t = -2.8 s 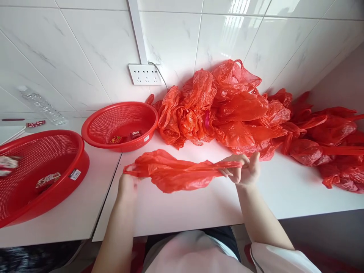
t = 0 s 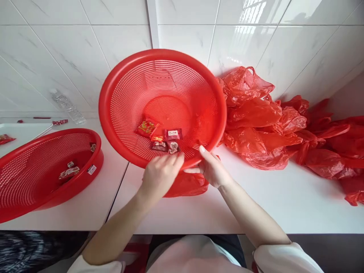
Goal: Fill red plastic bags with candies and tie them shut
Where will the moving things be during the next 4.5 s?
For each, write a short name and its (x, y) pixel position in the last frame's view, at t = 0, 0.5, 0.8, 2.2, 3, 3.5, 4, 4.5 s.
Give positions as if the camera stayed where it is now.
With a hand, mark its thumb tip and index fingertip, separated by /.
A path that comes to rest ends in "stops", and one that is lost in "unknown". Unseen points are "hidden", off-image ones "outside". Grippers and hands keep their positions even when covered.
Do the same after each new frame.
red plastic bag: (185, 184) (184, 184) (178, 180) (178, 163) (175, 165) stops
red plastic colander basket: (163, 110) (197, 114) (197, 116) (177, 110) (125, 145) outside (18, 205) (39, 187)
red plastic colander basket: (48, 171) (48, 171) (48, 171) (48, 171) hidden hidden (125, 127) (128, 124)
bunch of wrapped candies: (161, 136) (196, 144) (197, 145) (177, 166) stops
bunch of wrapped candies: (69, 171) (69, 171) (69, 171) (69, 171) hidden hidden (128, 136) (130, 133)
left hand: (173, 159)/(183, 154) (158, 177)/(158, 172) (157, 171)/(155, 153) (161, 159)/(156, 149) unknown
right hand: (198, 148)/(188, 145) (223, 155)/(223, 153) (227, 154)/(226, 151) (223, 146)/(233, 127) (192, 152)/(189, 147) (84, 194)/(79, 191) unknown

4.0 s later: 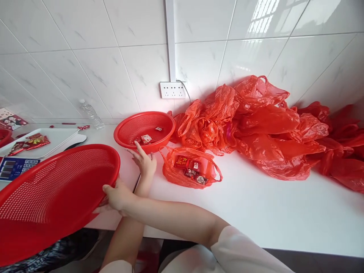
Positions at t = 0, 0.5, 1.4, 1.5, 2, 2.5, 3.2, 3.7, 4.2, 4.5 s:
red plastic bag: (191, 168) (191, 168) (213, 178) (214, 174) (198, 164) (209, 163) (208, 156) (207, 165) (329, 164) outside
red plastic colander basket: (73, 192) (88, 179) stops
left hand: (154, 153)/(138, 143) (162, 151)/(160, 157) (214, 148)/(212, 155) (212, 143)/(210, 155) (210, 149)/(211, 149) (199, 142)/(208, 140) (178, 154)/(177, 156) (187, 158)/(187, 148) (181, 156)/(179, 156) (183, 161)/(183, 160)

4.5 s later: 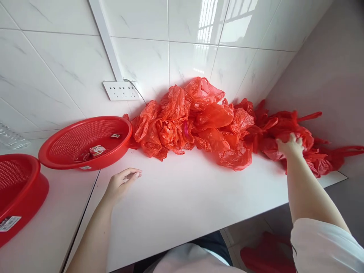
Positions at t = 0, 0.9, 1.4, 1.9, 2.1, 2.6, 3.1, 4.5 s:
red plastic bag: (230, 151) (178, 186) (144, 192) (152, 175) (151, 177) (160, 181) (154, 184) (152, 189)
red plastic colander basket: (86, 143) (86, 143) (86, 143) (86, 143) (86, 143) (86, 143) (86, 143) (139, 120)
bunch of wrapped candies: (94, 152) (94, 152) (94, 152) (94, 152) (94, 152) (94, 152) (94, 152) (148, 144)
left hand: (140, 174)/(141, 172) (146, 180)/(144, 164) (130, 193)/(138, 190) (138, 225)/(151, 205) (161, 203)/(174, 204) (144, 193)/(150, 176) (142, 193)/(149, 181) (127, 186)/(116, 176)
right hand: (274, 133)/(285, 130) (183, 181)/(180, 181) (179, 170)/(175, 166) (177, 169)/(181, 154) (179, 169)/(174, 156) (174, 173)/(173, 177) (170, 184)/(168, 178) (168, 149)/(167, 147)

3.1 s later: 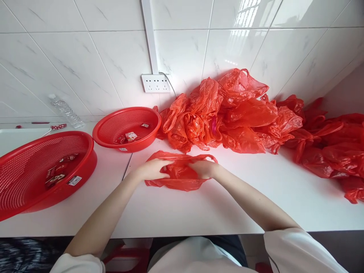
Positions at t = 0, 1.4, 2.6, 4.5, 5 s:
red plastic colander basket: (43, 173) (43, 173) (43, 173) (123, 132) (124, 131)
red plastic colander basket: (127, 129) (172, 109) hidden hidden (30, 184)
bunch of wrapped candies: (129, 137) (174, 134) hidden (185, 171) (185, 171)
bunch of red and gold wrapped candies: (59, 171) (59, 171) (59, 171) (139, 132) (139, 133)
left hand: (169, 177)/(175, 168) (160, 168)/(152, 157) (158, 157)/(156, 160) (143, 154)/(135, 139) (137, 152)/(134, 145)
right hand: (193, 175)/(191, 169) (197, 140)/(196, 138) unknown

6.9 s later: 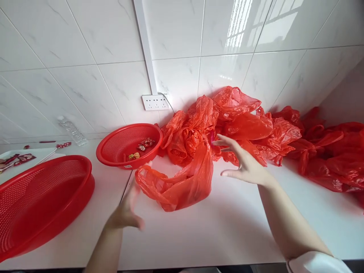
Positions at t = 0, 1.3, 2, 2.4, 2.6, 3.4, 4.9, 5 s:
red plastic bag: (179, 184) (178, 182) (188, 189) (182, 188) (194, 192) (291, 175) hidden hidden
red plastic bag: hidden hidden hidden hidden hidden hidden (271, 148) (247, 164)
left hand: (146, 220)/(148, 164) (187, 156)/(189, 165) (175, 175)/(177, 187) (153, 181)/(154, 194) (166, 177)/(168, 180) (165, 170)/(164, 173) (175, 169)/(176, 162) (174, 168)/(181, 158)
right hand: (219, 173)/(216, 137) (198, 179)/(196, 178) (200, 166)/(193, 164) (227, 170)/(221, 169) (225, 171)/(219, 163) (306, 165)/(297, 151) (304, 164)/(283, 154) (284, 175)/(254, 165)

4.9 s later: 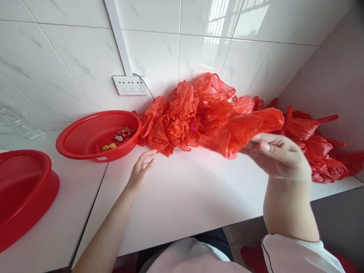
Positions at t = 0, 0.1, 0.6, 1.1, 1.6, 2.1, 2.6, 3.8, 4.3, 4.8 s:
red plastic bag: (239, 130) (219, 146) (183, 166) (171, 166) (168, 175) (169, 175) (163, 180) (148, 184) (148, 184) (168, 185)
red plastic colander basket: (100, 136) (100, 136) (100, 136) (100, 136) (100, 136) (100, 136) (100, 136) (105, 125) (143, 126) (164, 123)
bunch of red and gold wrapped candies: (118, 139) (118, 139) (118, 139) (118, 139) (118, 139) (118, 139) (118, 139) (120, 132) (161, 148) (180, 141)
left hand: (154, 159)/(155, 152) (152, 158)/(160, 148) (164, 166)/(166, 152) (152, 171)/(157, 168) (165, 180)/(165, 174) (145, 184)/(146, 188) (142, 187)/(152, 184) (115, 158)/(121, 159) (146, 192)/(150, 187) (142, 193)/(151, 191)
right hand: (263, 142)/(248, 136) (248, 153)/(225, 148) (186, 159)/(184, 154) (195, 160)/(195, 154) (182, 180)/(180, 180) (203, 171)/(197, 167) (177, 185)/(163, 178) (160, 174)/(155, 165) (181, 153)/(180, 150) (198, 152)/(197, 149)

